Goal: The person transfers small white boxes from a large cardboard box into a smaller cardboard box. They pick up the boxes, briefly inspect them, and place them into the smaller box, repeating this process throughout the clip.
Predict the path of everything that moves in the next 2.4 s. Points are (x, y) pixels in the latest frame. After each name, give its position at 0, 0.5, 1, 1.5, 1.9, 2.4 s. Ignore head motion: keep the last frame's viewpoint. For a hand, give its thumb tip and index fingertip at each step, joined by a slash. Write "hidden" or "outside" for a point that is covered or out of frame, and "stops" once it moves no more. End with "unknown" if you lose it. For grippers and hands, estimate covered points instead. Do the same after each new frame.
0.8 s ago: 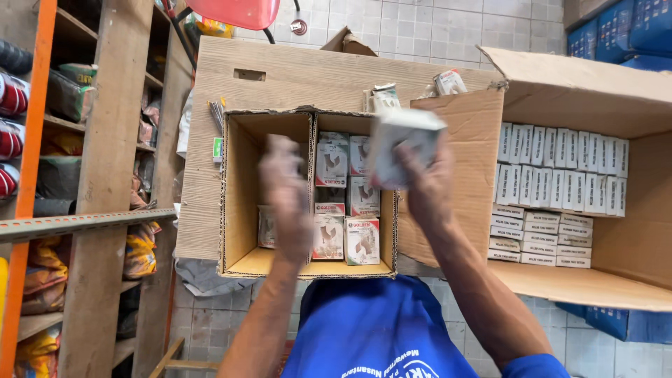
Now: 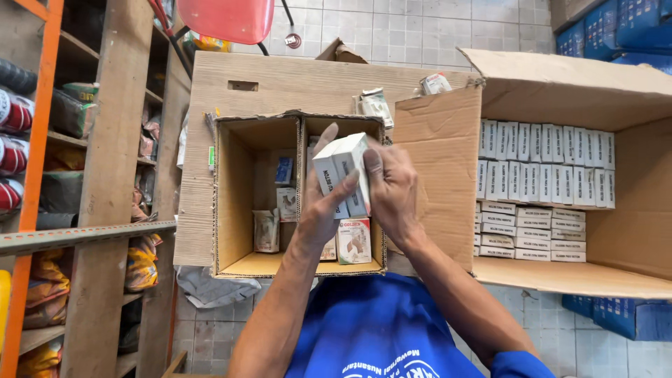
bunch of small white boxes: (344, 175) (473, 202) (532, 188) (448, 181) (445, 175) (464, 176)
left hand: (350, 182)/(327, 132) (493, 208)/(442, 136) (526, 203)/(476, 212) (444, 197)/(430, 211) (450, 189)/(441, 199) (505, 226)/(495, 220)
right hand: (366, 159)/(372, 171) (454, 251)/(485, 192) (523, 216)/(535, 166) (452, 190)/(445, 165) (451, 194)/(448, 162) (458, 211)/(458, 163)

